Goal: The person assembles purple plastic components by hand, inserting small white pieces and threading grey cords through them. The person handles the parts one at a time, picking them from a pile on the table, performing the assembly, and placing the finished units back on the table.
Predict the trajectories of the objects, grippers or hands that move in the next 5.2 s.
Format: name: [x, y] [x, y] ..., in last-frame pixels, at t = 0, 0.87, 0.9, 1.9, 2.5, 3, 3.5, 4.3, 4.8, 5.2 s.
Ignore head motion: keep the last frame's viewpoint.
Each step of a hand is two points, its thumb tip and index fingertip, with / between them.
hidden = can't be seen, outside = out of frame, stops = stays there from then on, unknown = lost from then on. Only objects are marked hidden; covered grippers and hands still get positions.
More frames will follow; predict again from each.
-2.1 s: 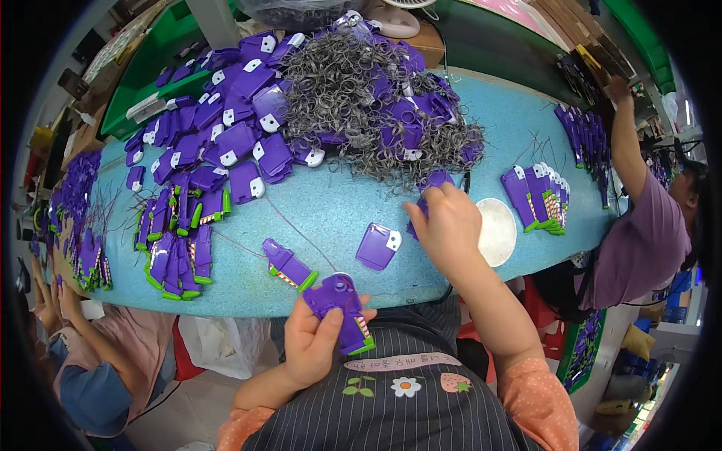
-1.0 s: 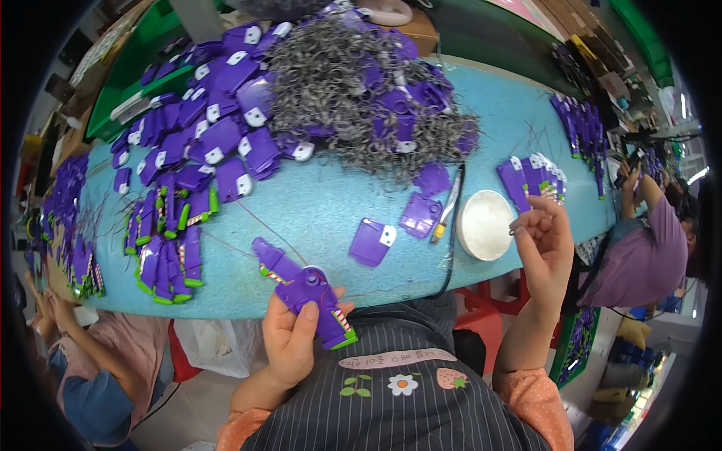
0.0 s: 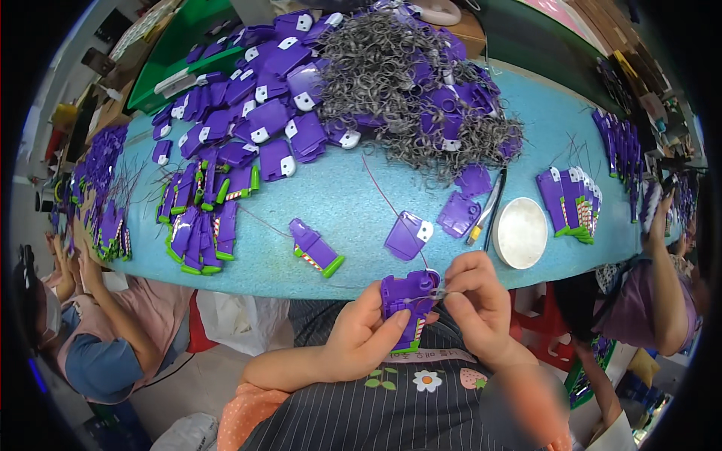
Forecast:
purple cover with white corner: [407, 236] [415, 240] [428, 241] [411, 318] [407, 303] [375, 278] [519, 265] [587, 187] stops
purple base plate: [407, 292] [384, 307] [383, 306] [406, 323] [405, 309] [373, 284] [519, 270] hidden hidden hidden
purple wing with green tip and wire: [406, 333] [384, 352] [385, 352] [399, 354] [419, 327] [400, 304] [503, 294] [589, 210] stops
grey coiled spring: [435, 292] [395, 295] [395, 293] hidden hidden hidden hidden hidden hidden hidden
purple cover with white corner: [307, 135] [307, 135] [307, 135] [307, 135] [307, 135] [307, 135] [307, 135] [307, 137] [384, 280] [408, 219]
purple base plate: hidden hidden hidden hidden hidden hidden hidden hidden [376, 281] [251, 222]
purple cover with white corner: hidden hidden hidden hidden hidden hidden hidden [316, 142] [321, 171] [321, 171]
left hand: [404, 316]/[418, 284] [382, 333]/[392, 300] [383, 333]/[393, 299] [403, 332]/[412, 314] [403, 313]/[405, 295] [378, 290]/[383, 275] [382, 276]/[356, 223] [313, 157]/[303, 144] [370, 308]/[373, 269] [241, 227]/[240, 221]
right hand: [449, 298]/[448, 291] [420, 248]/[434, 231] [423, 254]/[437, 236] [425, 315]/[428, 301] [431, 310]/[440, 291] [414, 312]/[415, 310] [524, 274]/[522, 257] [559, 194]/[581, 179] [375, 312]/[383, 246] [372, 282]/[370, 222]

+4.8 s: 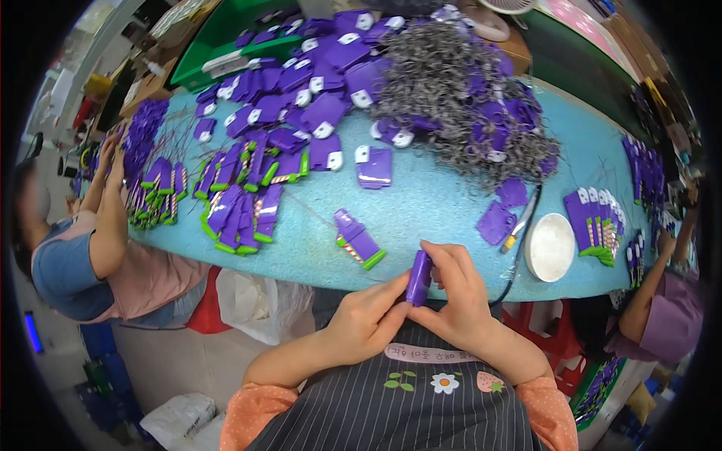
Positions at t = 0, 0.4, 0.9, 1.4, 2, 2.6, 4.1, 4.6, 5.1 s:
purple wing with green tip and wire: [359, 239] [359, 239] [389, 246] [408, 279] [404, 318] [421, 323] [412, 305] [423, 298] [434, 317]
purple cover with white corner: [423, 278] [452, 222] [448, 232] stops
purple base plate: [415, 278] [295, 209] [347, 221] [385, 240] [409, 279] [419, 288] [400, 274] [406, 246] [425, 279]
grey coiled spring: hidden hidden hidden hidden hidden hidden hidden [452, 271] [546, 289]
purple wing with green tip and wire: hidden hidden [309, 210] [325, 230] stops
left hand: [406, 304]/[415, 266] [285, 212]/[283, 207] [329, 222]/[337, 202] [375, 258]/[392, 231] [408, 285]/[420, 274] [416, 304]/[426, 283] [406, 289]/[410, 262] [407, 262]/[417, 235] [428, 294]/[435, 273]
right hand: [409, 309]/[426, 245] [408, 280]/[417, 220] [399, 265]/[409, 238] [427, 286]/[417, 289] [458, 247]/[452, 229] [451, 287]/[456, 281] [450, 267]/[454, 244] [461, 271]/[456, 264] [549, 290]/[551, 291]

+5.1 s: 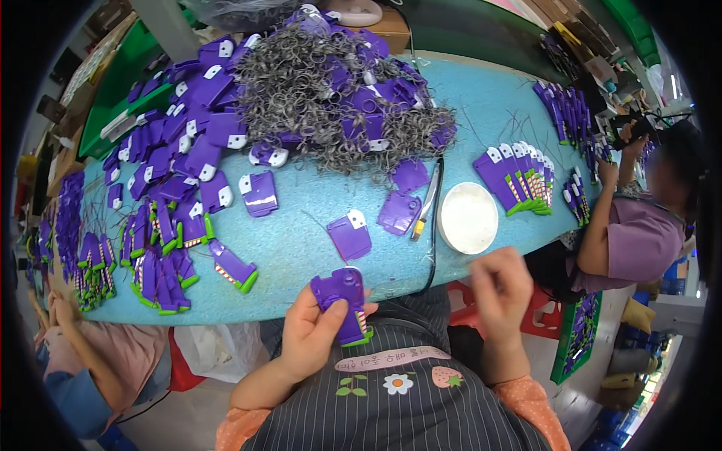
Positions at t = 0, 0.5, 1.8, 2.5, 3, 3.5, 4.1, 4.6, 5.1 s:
purple wing with green tip and wire: [352, 326] [368, 337] [352, 326] [346, 359] [355, 363] [354, 349] [368, 336] [350, 305] [357, 307]
purple cover with white corner: [350, 236] [350, 236] [350, 236] [377, 271] [357, 324] [343, 306] [341, 307] [321, 277] [330, 281]
purple base plate: [337, 289] [366, 292] [364, 305] [335, 316] [353, 331] [338, 310] [335, 313] [320, 284] [329, 287]
grey coiled spring: [473, 265] [443, 277] hidden [343, 301] hidden hidden hidden hidden hidden
left hand: [343, 304]/[347, 279] [365, 312]/[375, 281] [353, 320]/[352, 296] [340, 340]/[343, 304] [360, 353]/[364, 310] [339, 322]/[345, 299] [338, 319]/[345, 297] [317, 282]/[326, 265] [340, 288]/[344, 271]
right hand: [477, 265]/[479, 265] [452, 285]/[453, 280] [369, 303]/[361, 283] [384, 271]/[386, 255] [363, 321]/[355, 301] [361, 302]/[365, 266] [357, 324]/[366, 308] [366, 318]/[371, 311] [357, 306]/[363, 303]

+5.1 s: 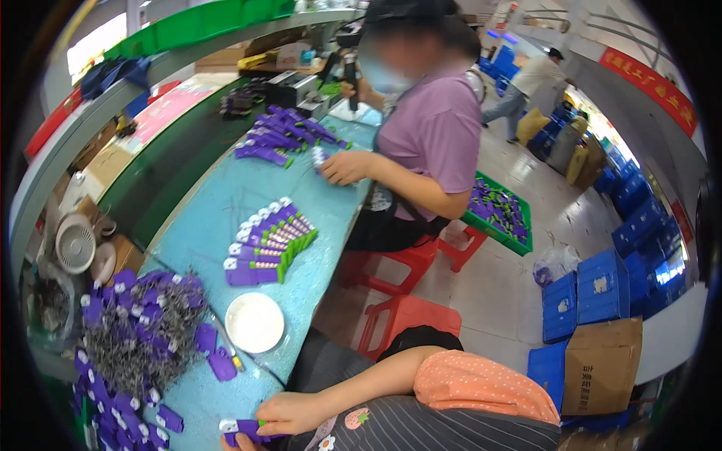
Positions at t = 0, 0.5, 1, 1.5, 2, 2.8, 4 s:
purple wing with green tip and wire: [265, 432] [284, 434] [269, 249] [259, 242] stops
purple cover with white corner: [238, 432] [252, 438] [239, 236] stops
purple base plate: [238, 436] [259, 440] [247, 236] hidden hidden hidden hidden
purple cover with white corner: [169, 418] [169, 418] [171, 411] [216, 424] [231, 432] [209, 415] [216, 421]
purple base plate: hidden hidden [174, 414] [219, 428] [230, 436] outside [228, 445]
left hand: [239, 433]/[237, 421] [257, 440]/[252, 432] [187, 424]/[157, 406] [236, 432]/[194, 418] [250, 446]/[216, 426] outside outside/[229, 436]
right hand: [263, 432]/[272, 424] [275, 438]/[289, 427] [256, 241]/[251, 232] [238, 356]/[225, 327] [259, 441]/[216, 417] outside/[190, 444] [238, 404]/[228, 403]

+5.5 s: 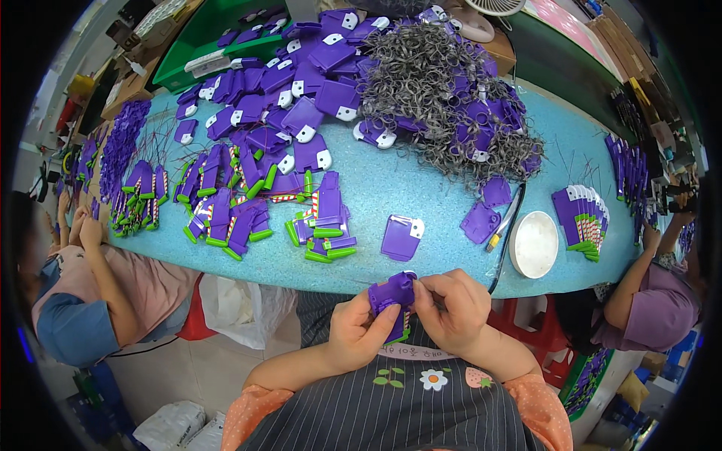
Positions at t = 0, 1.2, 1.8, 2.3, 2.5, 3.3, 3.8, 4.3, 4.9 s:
purple base plate: [391, 292] [405, 285] [404, 277] [387, 277] [390, 279] [414, 284] [433, 280] [438, 293] [437, 309]
purple wing with green tip and wire: [398, 325] [384, 310] [413, 320] [399, 319] [401, 321] [409, 327] [421, 321] [425, 335] [419, 344]
grey coiled spring: hidden hidden hidden [481, 201] [487, 246] [469, 266] [456, 280] [457, 290] [456, 303]
left hand: [393, 310]/[401, 288] [399, 299]/[398, 277] [406, 298]/[412, 270] [389, 295]/[397, 271] [390, 297]/[397, 274] [415, 303]/[420, 271] [429, 303]/[438, 276] [432, 312]/[445, 284] [428, 327]/[446, 302]
right hand: [417, 284]/[426, 284] [413, 294]/[415, 274] [415, 293]/[410, 283] [475, 206]/[480, 210] [495, 246]/[494, 244] [549, 274]/[543, 271] [462, 287]/[455, 285] [470, 292]/[463, 290] [463, 301]/[470, 291]

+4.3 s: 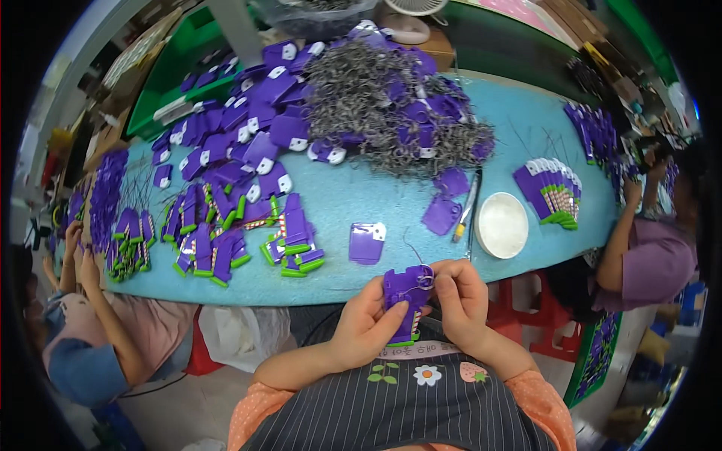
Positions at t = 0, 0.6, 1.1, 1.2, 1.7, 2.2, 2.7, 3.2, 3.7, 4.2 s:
purple cover with white corner: [367, 242] [367, 242] [367, 242] [367, 242] [367, 242] [390, 306] [392, 303] [397, 308] [369, 283] [385, 295]
purple base plate: [407, 286] [410, 302] [376, 280] [368, 278] [319, 282] [377, 309] [388, 309] [396, 314] [367, 288] [382, 299]
purple wing with green tip and wire: [404, 328] [400, 339] [387, 325] [383, 315] [354, 319] [396, 352] [396, 348] [398, 336] [386, 308] [406, 311]
grey coiled spring: [425, 281] [427, 293] [388, 267] [381, 266] [324, 267] hidden hidden hidden hidden hidden
left hand: [404, 305]/[413, 277] [404, 320]/[419, 294] [378, 299]/[383, 271] [371, 298]/[371, 271] [326, 297]/[327, 271] [389, 333]/[393, 295] [390, 315]/[395, 299] [392, 324]/[395, 309] [364, 286]/[368, 272] [387, 302]/[385, 283]
right hand: [438, 280]/[432, 280] [433, 289]/[439, 279] [411, 276]/[405, 271] [391, 287]/[386, 270] [374, 258]/[379, 227] [403, 304]/[393, 286] [400, 299]/[399, 275] [406, 313]/[415, 307] [404, 320]/[406, 308] [404, 307]/[408, 300]

